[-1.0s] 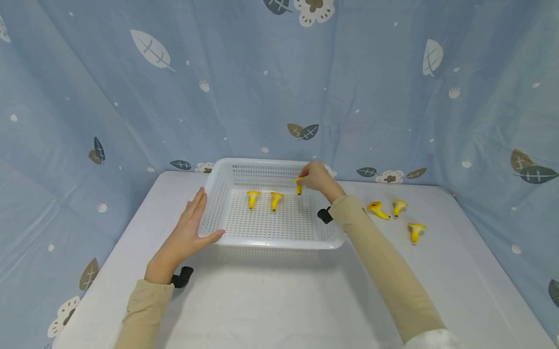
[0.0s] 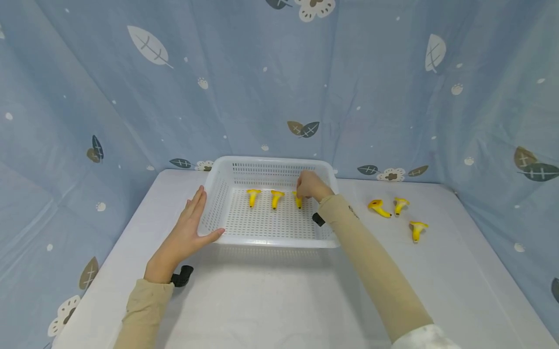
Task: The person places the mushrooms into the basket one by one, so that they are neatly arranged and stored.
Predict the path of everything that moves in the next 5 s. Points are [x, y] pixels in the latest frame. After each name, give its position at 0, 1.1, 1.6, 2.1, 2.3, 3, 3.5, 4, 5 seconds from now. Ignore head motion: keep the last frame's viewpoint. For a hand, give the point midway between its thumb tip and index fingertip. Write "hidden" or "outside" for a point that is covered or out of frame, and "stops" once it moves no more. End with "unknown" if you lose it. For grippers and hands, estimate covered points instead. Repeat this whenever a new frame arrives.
yellow toy mushroom: [378, 207] [378, 207] [378, 207] [378, 207] [378, 207] [378, 207] [379, 208] [379, 207] [375, 192]
right hand: [297, 195] [295, 194] [294, 172] [329, 147] [347, 150] [374, 190] [377, 207] [375, 208] [369, 190]

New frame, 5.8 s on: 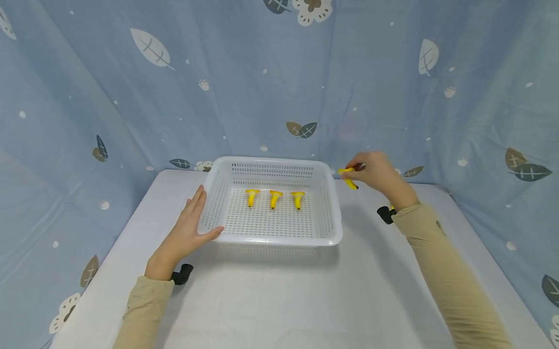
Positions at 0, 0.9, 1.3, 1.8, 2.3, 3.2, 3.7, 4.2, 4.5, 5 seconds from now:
yellow toy mushroom: [348, 177] [309, 173] [287, 177] [268, 193] [256, 198] [251, 216] [250, 222] [249, 219] stops
right hand: [344, 175] [303, 170] [281, 177] [261, 192] [252, 198] [245, 213] [244, 218] [249, 214] stops

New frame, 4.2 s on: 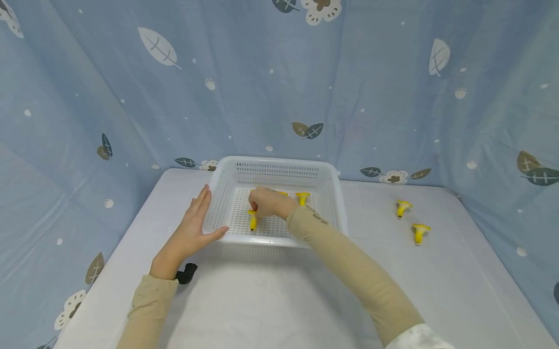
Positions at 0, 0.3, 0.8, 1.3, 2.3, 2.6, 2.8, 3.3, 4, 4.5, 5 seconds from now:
yellow toy mushroom: [420, 232] [420, 232] [420, 232] [420, 232] [420, 232] [420, 232] [420, 232] [420, 233] [420, 227] [416, 215] [398, 209]
right hand: [254, 214] [253, 213] [254, 212] [274, 185] [414, 181] [427, 205] [426, 218] [422, 227] [422, 222] [419, 208] [399, 202]

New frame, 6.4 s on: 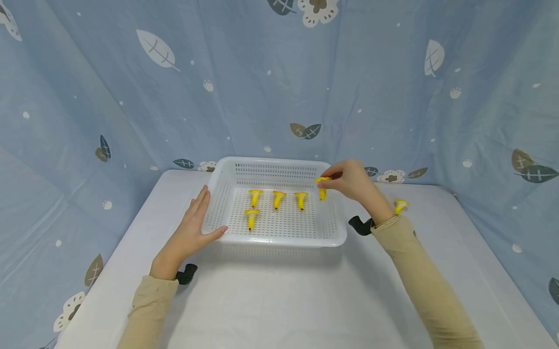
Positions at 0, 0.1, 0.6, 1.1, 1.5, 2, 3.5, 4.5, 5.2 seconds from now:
yellow toy mushroom: [322, 187] [317, 187] [294, 192] [283, 204] [279, 210] [278, 217] stops
right hand: [318, 183] [312, 184] [287, 190] [277, 199] [273, 206] [273, 213] [274, 211] [338, 171] [398, 174]

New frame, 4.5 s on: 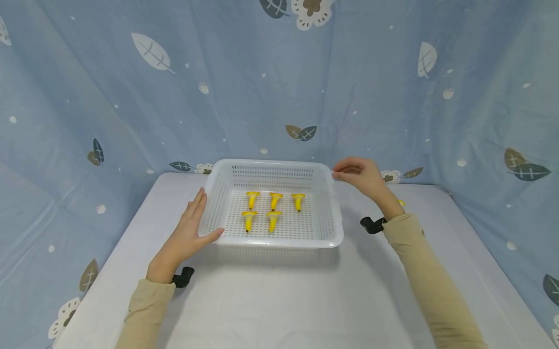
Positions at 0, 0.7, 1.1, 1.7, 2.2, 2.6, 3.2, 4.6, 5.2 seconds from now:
yellow toy mushroom: [401, 203] [401, 203] [401, 203] [396, 206] [396, 206] [396, 206] [396, 197] [373, 179] [344, 182]
right hand: [334, 172] [393, 175] [403, 188] [400, 202] [400, 203] [401, 202] [401, 194] [375, 172] [342, 176]

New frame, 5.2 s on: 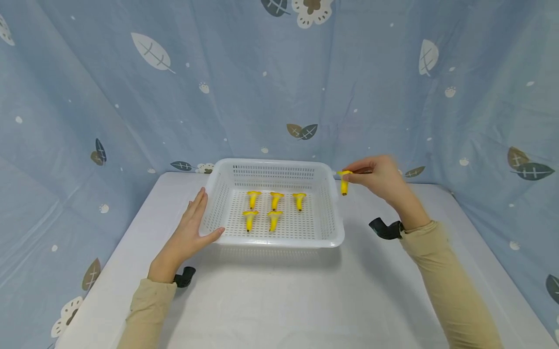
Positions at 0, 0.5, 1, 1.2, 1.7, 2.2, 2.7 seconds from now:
yellow toy mushroom: [345, 181] [321, 190] [306, 195] [302, 201] [299, 211] [299, 218] [298, 223]
right hand: [343, 175] [317, 185] [301, 191] [298, 196] [295, 207] [295, 213] [294, 213]

